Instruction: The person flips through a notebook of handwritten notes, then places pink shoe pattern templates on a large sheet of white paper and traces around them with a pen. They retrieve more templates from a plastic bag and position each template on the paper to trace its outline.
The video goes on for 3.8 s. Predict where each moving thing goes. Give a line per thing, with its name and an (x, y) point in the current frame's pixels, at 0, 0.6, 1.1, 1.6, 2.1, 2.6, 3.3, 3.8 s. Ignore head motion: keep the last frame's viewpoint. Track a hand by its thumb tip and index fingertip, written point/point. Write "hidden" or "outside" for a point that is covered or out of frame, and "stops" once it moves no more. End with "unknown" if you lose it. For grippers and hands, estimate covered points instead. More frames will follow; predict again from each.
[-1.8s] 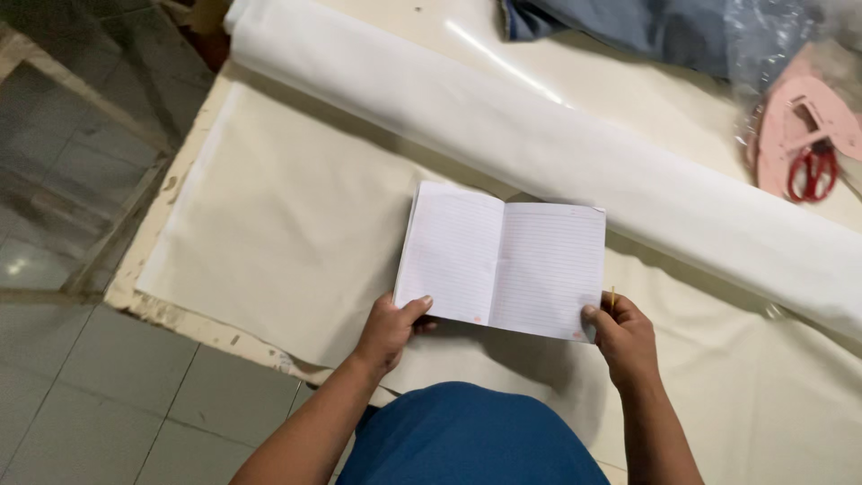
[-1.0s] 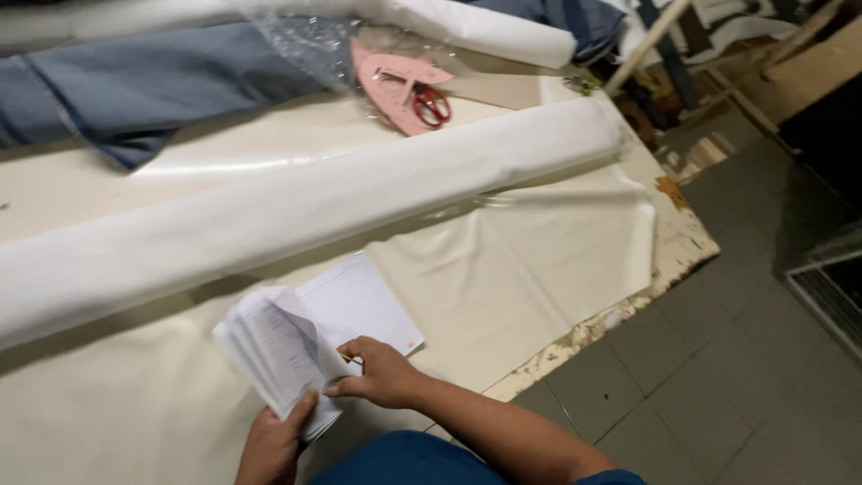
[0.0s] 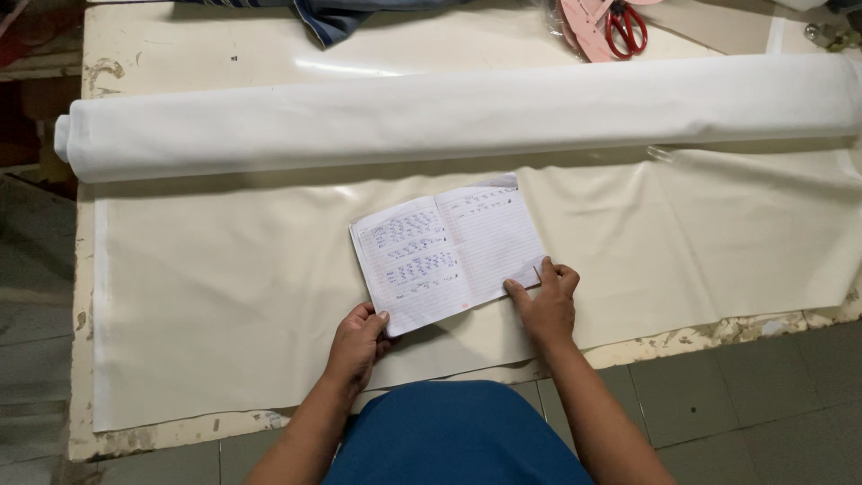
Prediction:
lined notebook: (451, 252) (451, 254) (438, 254) (431, 253) (404, 250) (369, 254) (394, 226) (374, 138)
thin gold pen: (537, 273) (537, 276) (523, 289) (524, 291) (521, 293) hidden hidden (519, 271)
left hand: (384, 310)/(390, 306) (387, 309)/(390, 302) (365, 295)/(366, 285) (415, 299)/(420, 316) (404, 295)/(414, 290) (363, 308)/(355, 312) (385, 282)/(385, 267) (376, 177)/(385, 182)
right hand: (508, 284)/(549, 261) (507, 287)/(551, 262) (504, 296)/(535, 279) (503, 295)/(519, 287) (506, 298)/(505, 294) (518, 236)/(531, 215) (508, 265)/(511, 265) (508, 268)/(513, 267)

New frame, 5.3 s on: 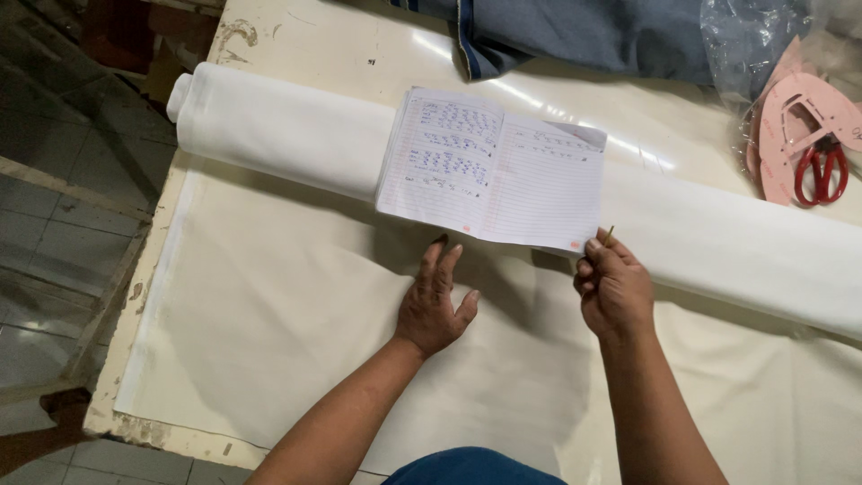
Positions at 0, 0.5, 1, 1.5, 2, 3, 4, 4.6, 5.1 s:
lined notebook: (492, 170) (468, 172) (504, 180) (536, 189) (534, 187) (535, 187) (536, 177) stops
thin gold pen: (607, 234) (560, 227) (649, 276) (595, 289) (539, 302) (547, 253) (550, 242) stops
left hand: (473, 296)/(454, 246) (391, 225)/(419, 221) (415, 207)/(435, 207) (456, 235)/(463, 227) (433, 245)/(441, 244) (436, 235)/(440, 233) (424, 225)/(435, 228) stops
right hand: (593, 240)/(586, 227) (537, 228)/(531, 234) (616, 268)/(624, 258) (586, 260)/(582, 265) (524, 302)/(530, 279) (526, 264)/(553, 218) (531, 254)/(547, 221) (532, 255)/(549, 220) (538, 260)/(550, 222)

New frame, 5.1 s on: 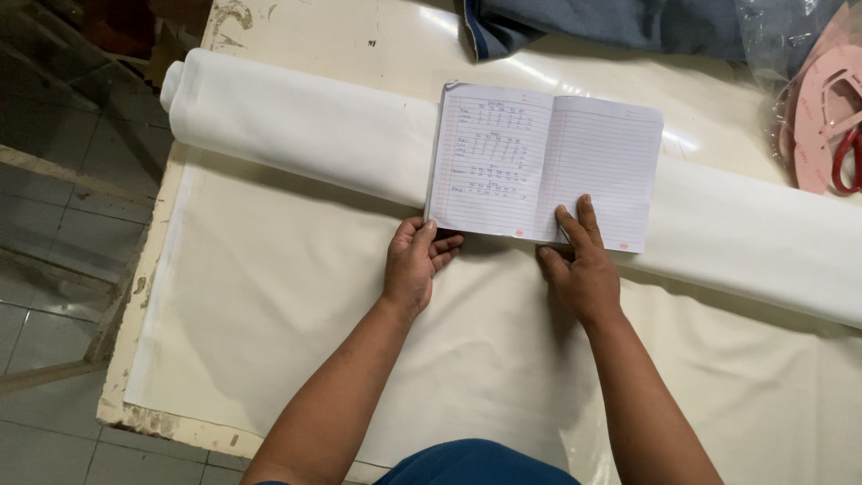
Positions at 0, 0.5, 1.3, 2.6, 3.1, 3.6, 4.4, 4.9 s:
lined notebook: (544, 168) (545, 168) (544, 169) (527, 162) stops
thin gold pen: (563, 233) (671, 329) (680, 339) (664, 334) hidden hidden (422, 356) (427, 340)
pink U-shaped shoe template: (830, 102) (830, 102) (830, 102) (830, 102) (846, 95) (653, 187) (375, 320) (383, 312)
left hand: (429, 222)/(439, 224) (429, 220)/(438, 224) (488, 195)/(474, 159) (476, 333)/(472, 290) (431, 409)/(417, 371) (443, 404)/(426, 362) (213, 354)/(194, 315) (214, 352)/(195, 315)
right hand: (547, 252)/(560, 212) (663, 330)/(670, 319) (673, 337)/(680, 328) (655, 328)/(666, 322) (769, 163)/(823, 143) unknown

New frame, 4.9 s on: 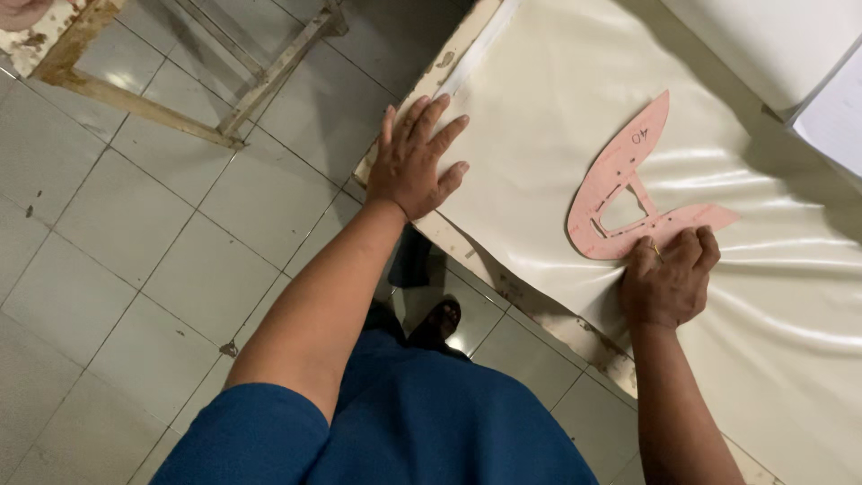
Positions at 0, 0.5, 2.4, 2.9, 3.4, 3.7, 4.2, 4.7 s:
thin gold pen: (655, 248) (660, 243) hidden hidden hidden (526, 153) (535, 125) (562, 216)
pink U-shaped shoe template: (624, 202) (627, 195) (666, 212) (666, 212) (666, 212) (666, 212) (666, 212) (606, 208)
dark fabric roll: hidden (408, 60) (534, 26) outside outside stops
left hand: (462, 164)/(462, 117) (464, 160)/(465, 114) (535, 35)/(520, 64) (602, 25)/outside outside (420, 69)/(405, 68) (239, 258)/(225, 254) (365, 111)/(375, 84)

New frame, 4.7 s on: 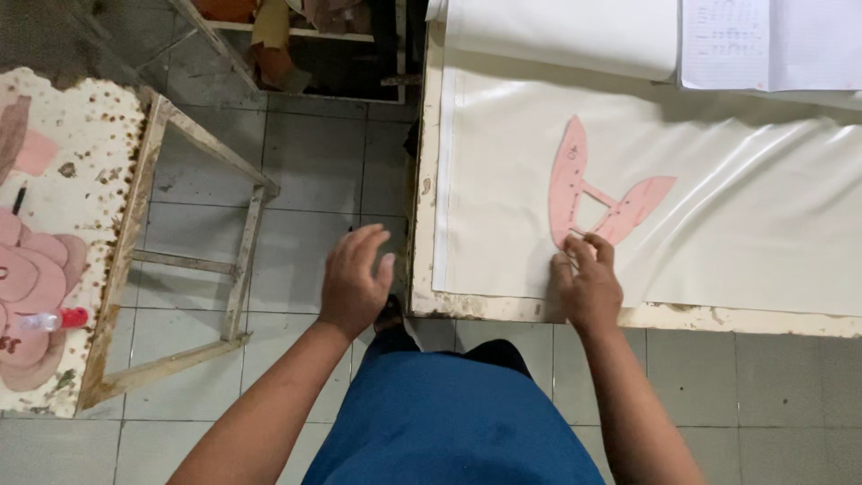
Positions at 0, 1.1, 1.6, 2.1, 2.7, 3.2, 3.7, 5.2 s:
pink U-shaped shoe template: (593, 205) (511, 236) (510, 238) (517, 238) (518, 243) (514, 239) stops
left hand: (388, 259)/(384, 235) (470, 262)/(465, 223) (477, 267)/(466, 223) (478, 267)/(469, 224) (486, 270)/(473, 225) (480, 265)/(470, 220) (485, 265)/(468, 219) (486, 270)/(472, 221)
right hand: (557, 260)/(567, 245) (553, 253)/(572, 227) (561, 248)/(568, 224) (566, 248)/(579, 231) (560, 249)/(589, 231) (565, 251)/(575, 224) stops

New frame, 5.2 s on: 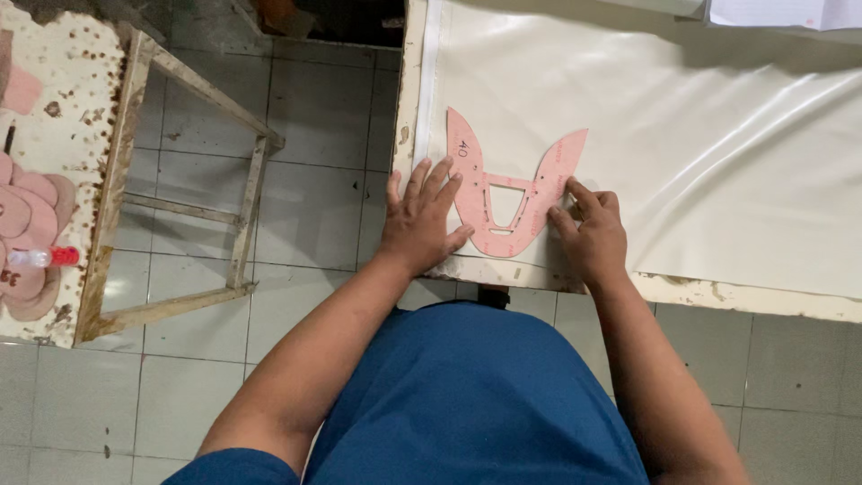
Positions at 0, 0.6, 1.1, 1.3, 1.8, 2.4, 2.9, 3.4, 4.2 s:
thin gold pen: hidden (480, 163) (452, 196) (451, 185) (453, 105) hidden hidden hidden (535, 189)
left hand: (468, 229)/(455, 177) (481, 232)/(479, 208) (486, 241)/(482, 217) (485, 240)/(479, 212) (483, 195)/(478, 175) (470, 214)/(476, 182) (476, 207)/(478, 179) (470, 201)/(476, 177) (485, 206)/(515, 181)
right hand: (554, 213)/(570, 182) (484, 154)/(487, 151) (458, 182)/(454, 175) (456, 166)/(456, 165) (459, 96)/(459, 99) (500, 166)/(501, 165) (508, 177)/(508, 173) (509, 209)/(508, 202) (539, 193)/(541, 185)

